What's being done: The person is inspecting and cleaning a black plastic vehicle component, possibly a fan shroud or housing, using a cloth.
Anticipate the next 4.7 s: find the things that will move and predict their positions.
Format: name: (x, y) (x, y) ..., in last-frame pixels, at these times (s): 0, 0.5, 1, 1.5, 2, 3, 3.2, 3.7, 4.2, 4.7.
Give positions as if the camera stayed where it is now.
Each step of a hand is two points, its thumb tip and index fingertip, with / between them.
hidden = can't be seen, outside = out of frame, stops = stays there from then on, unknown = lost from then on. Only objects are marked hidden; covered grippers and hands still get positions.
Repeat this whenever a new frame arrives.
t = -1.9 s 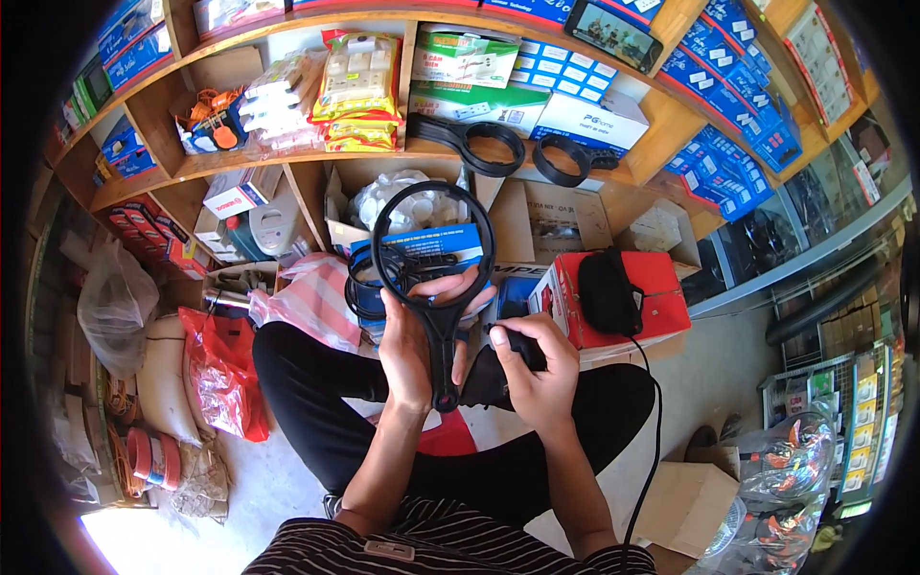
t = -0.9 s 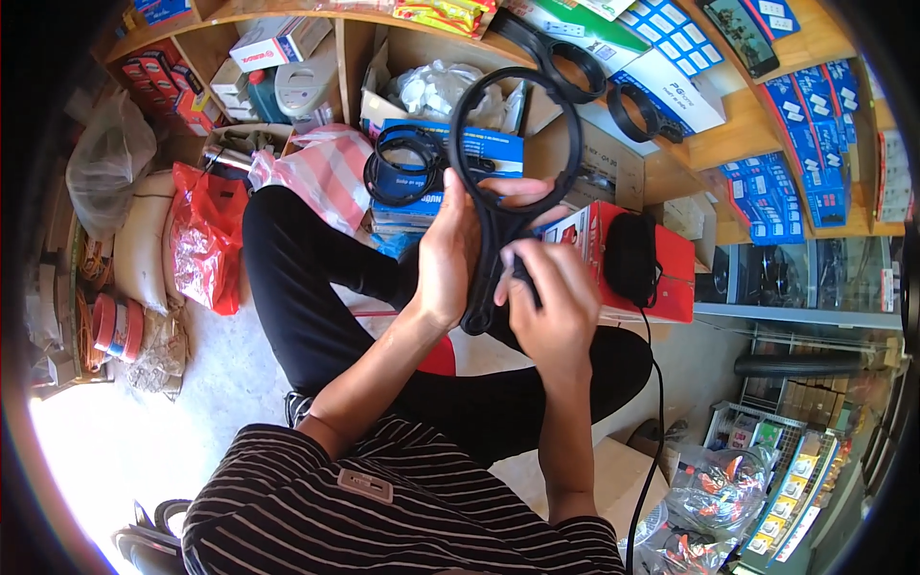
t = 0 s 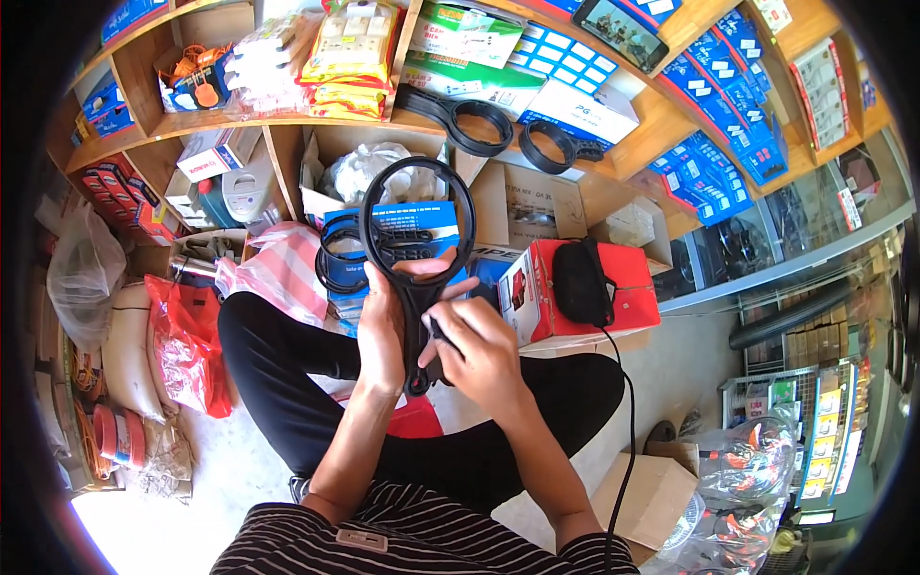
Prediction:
large black plastic ring wrench: (415, 285) (428, 288) (439, 292) (447, 291) (431, 289) (431, 292) (434, 295) (427, 290) (419, 283) (413, 288)
black cloth: (447, 354) (457, 353) (473, 348) (476, 364) (468, 345) (450, 394) (455, 398) (459, 391) (433, 339) (434, 362)
left hand: (363, 260)/(440, 257) (376, 271)/(450, 272) (390, 280)/(466, 279) (380, 268)/(465, 259) (370, 268)/(459, 258) (417, 350)/(454, 272) (414, 334)/(451, 261) (350, 270)/(428, 226) (360, 275)/(441, 230) (365, 284)/(440, 247)
right hand: (444, 332)/(438, 309) (453, 326)/(452, 304) (469, 311)/(469, 294) (471, 320)/(472, 304) (465, 318)/(459, 298) (446, 316)/(433, 329) (467, 311)/(451, 329) (499, 302)/(469, 305) (419, 308)/(418, 290) (430, 320)/(426, 301)

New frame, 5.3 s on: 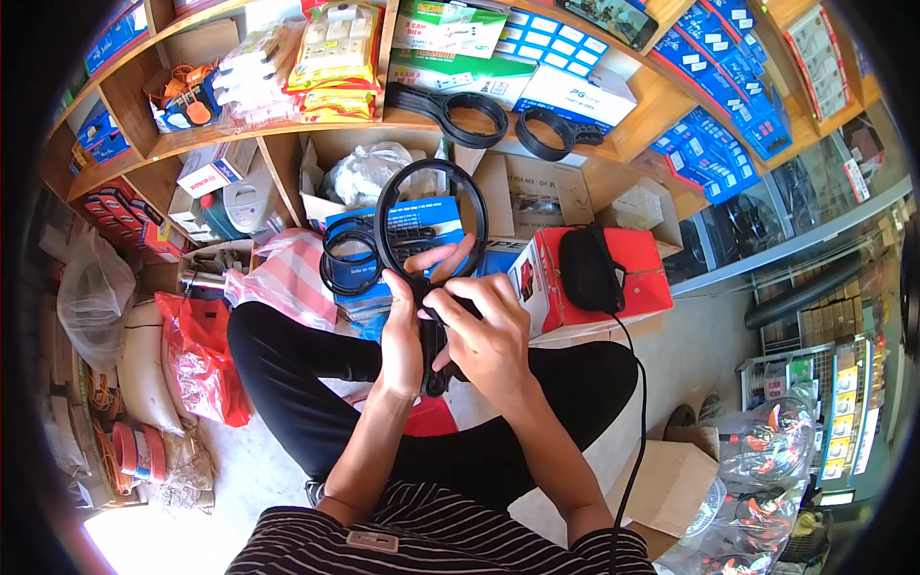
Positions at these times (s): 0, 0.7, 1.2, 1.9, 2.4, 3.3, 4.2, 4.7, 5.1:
large black plastic ring wrench: (430, 283) (428, 284) (453, 291) (427, 287) (464, 295) (438, 320) (465, 324) (375, 325) (427, 361)
black cloth: (457, 349) (456, 343) (502, 328) (454, 344) (479, 341) (460, 349) (490, 342) (464, 349) (473, 348)
left hand: (378, 272)/(448, 245) (381, 271)/(440, 236) (390, 263)/(470, 240) (377, 269)/(452, 243) (444, 294)/(479, 280) (432, 321)/(447, 302) (460, 321)/(474, 306) (372, 322)/(380, 323) (437, 368)/(438, 365)
right hand: (449, 320)/(433, 295) (445, 305)/(426, 281) (503, 271)/(511, 262) (448, 331)/(439, 308) (473, 318)/(477, 304) (443, 338)/(449, 327) (474, 322)/(482, 317) stops

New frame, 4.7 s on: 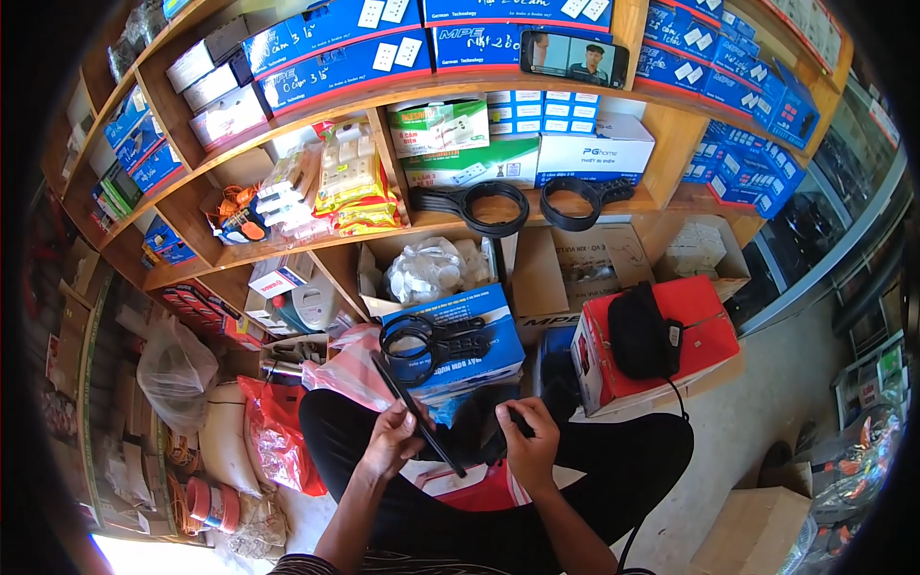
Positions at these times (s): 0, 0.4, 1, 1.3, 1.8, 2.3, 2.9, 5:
large black plastic ring wrench: (417, 414) (482, 442) (483, 442) (481, 442) (481, 441) (479, 440) (480, 440) (453, 347)
black cloth: (496, 434) (508, 433) (510, 429) (507, 432) (505, 432) (503, 432) (504, 434) (503, 390)
left hand: (413, 412)/(423, 412) (491, 448)/(493, 445) (494, 449)/(494, 445) (492, 448)/(493, 445) (492, 449)/(493, 445) (491, 448)/(494, 441) (491, 449)/(493, 443) (421, 361)/(479, 363)
right hand: (499, 411)/(504, 406) (506, 405)/(510, 405) (515, 398)/(519, 399) (518, 398)/(522, 398) (514, 399)/(517, 399) (511, 400)/(516, 400) (512, 400)/(515, 400) (492, 346)/(505, 331)

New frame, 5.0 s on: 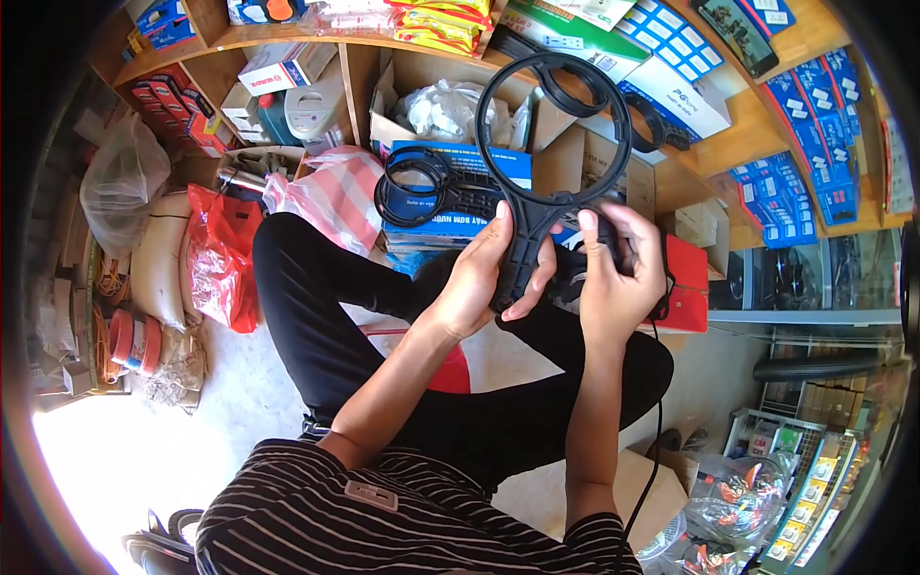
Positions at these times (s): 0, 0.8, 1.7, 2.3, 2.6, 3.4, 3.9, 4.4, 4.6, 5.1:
large black plastic ring wrench: (540, 201) (543, 208) (506, 205) (491, 193) (478, 186) (506, 194) (501, 191) (500, 193) (518, 190) (549, 208)
black cloth: (578, 270) (556, 267) (550, 284) (548, 296) (543, 311) (558, 295) (553, 293) (561, 294) (576, 297) (584, 298)
left hand: (494, 202)/(559, 231) (518, 218)/(533, 242) (518, 219)/(519, 242) (529, 225)/(514, 259) (517, 215)/(506, 249) (539, 231)/(531, 249) (535, 233)/(531, 236) (529, 225)/(533, 232) (483, 199)/(545, 225) (502, 207)/(560, 257)
right hand: (586, 219)/(607, 210) (549, 249)/(548, 222) (536, 258)/(537, 244) (541, 280)/(548, 258) (530, 258)/(544, 236) (558, 258)/(564, 247) (551, 257)/(559, 242) (557, 256)/(564, 243) (567, 255)/(574, 243) (581, 255)/(588, 248)

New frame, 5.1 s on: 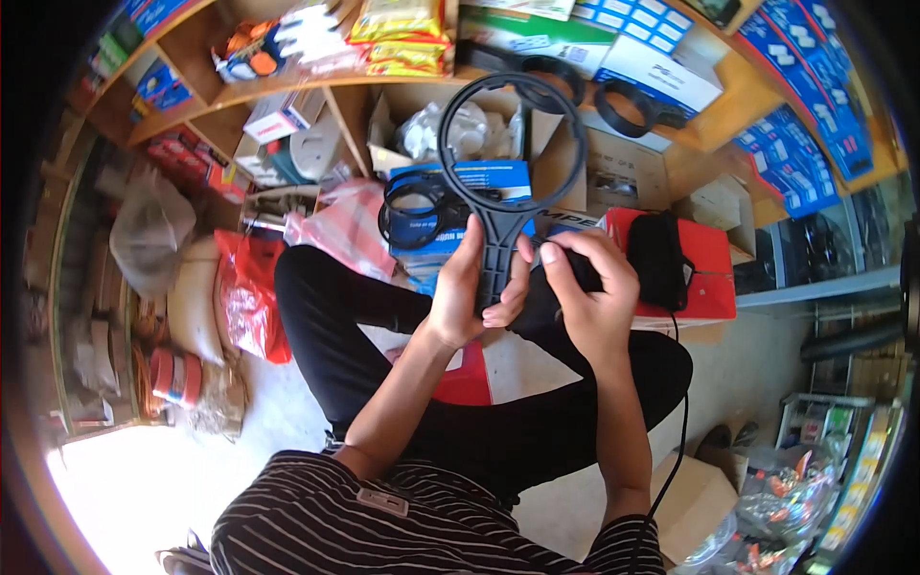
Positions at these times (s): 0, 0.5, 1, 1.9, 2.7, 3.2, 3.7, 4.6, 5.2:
large black plastic ring wrench: (506, 211) (531, 230) (536, 226) (546, 215) (528, 219) (523, 221) (526, 224) (532, 238) (500, 213)
black cloth: (553, 295) (541, 305) (552, 295) (551, 299) (533, 306) (532, 304) (546, 299) (520, 330) (550, 288)
left hand: (462, 218)/(525, 257) (500, 236)/(536, 284) (496, 235)/(517, 301) (517, 247)/(535, 271) (505, 239)/(523, 275) (500, 237)/(518, 277) (504, 240)/(520, 280) (517, 261)/(527, 239) (467, 225)/(524, 238)
right hand: (542, 252)/(549, 243) (533, 259)/(535, 239) (547, 254)/(550, 240) (547, 252)/(559, 238) (537, 268)/(541, 241) (524, 269)/(532, 245) (534, 258)/(542, 243) (538, 253)/(523, 250) (570, 245)/(573, 236)

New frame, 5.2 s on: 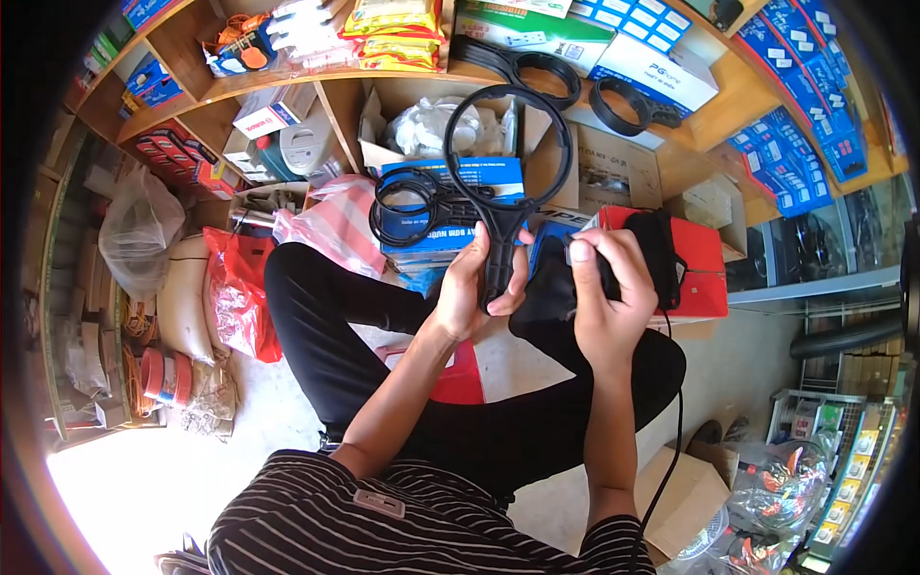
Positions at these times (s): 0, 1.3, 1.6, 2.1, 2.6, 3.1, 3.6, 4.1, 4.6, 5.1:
large black plastic ring wrench: (505, 211) (485, 208) (471, 205) (502, 214) (525, 228) (533, 227) (535, 217) (507, 223) (531, 227) (534, 226)
black cloth: (556, 290) (531, 291) (541, 306) (532, 304) (538, 308) (543, 301) (530, 303) (518, 296) (537, 309) (540, 315)
left hand: (470, 223)/(528, 237) (508, 235)/(505, 264) (498, 232)/(495, 264) (462, 217)/(521, 258) (493, 233)/(528, 280) (505, 237)/(530, 279) (505, 227)/(529, 260) (483, 229)/(503, 256) (505, 235)/(526, 272) (505, 234)/(529, 272)
right hand: (578, 247)/(581, 238) (525, 257)/(529, 245) (521, 272)/(527, 250) (529, 254)/(535, 239) (525, 250)/(533, 229) (531, 252)/(542, 230) (528, 245)/(533, 229) (507, 266)/(508, 244) (530, 247)/(537, 225) (532, 261)/(536, 235)

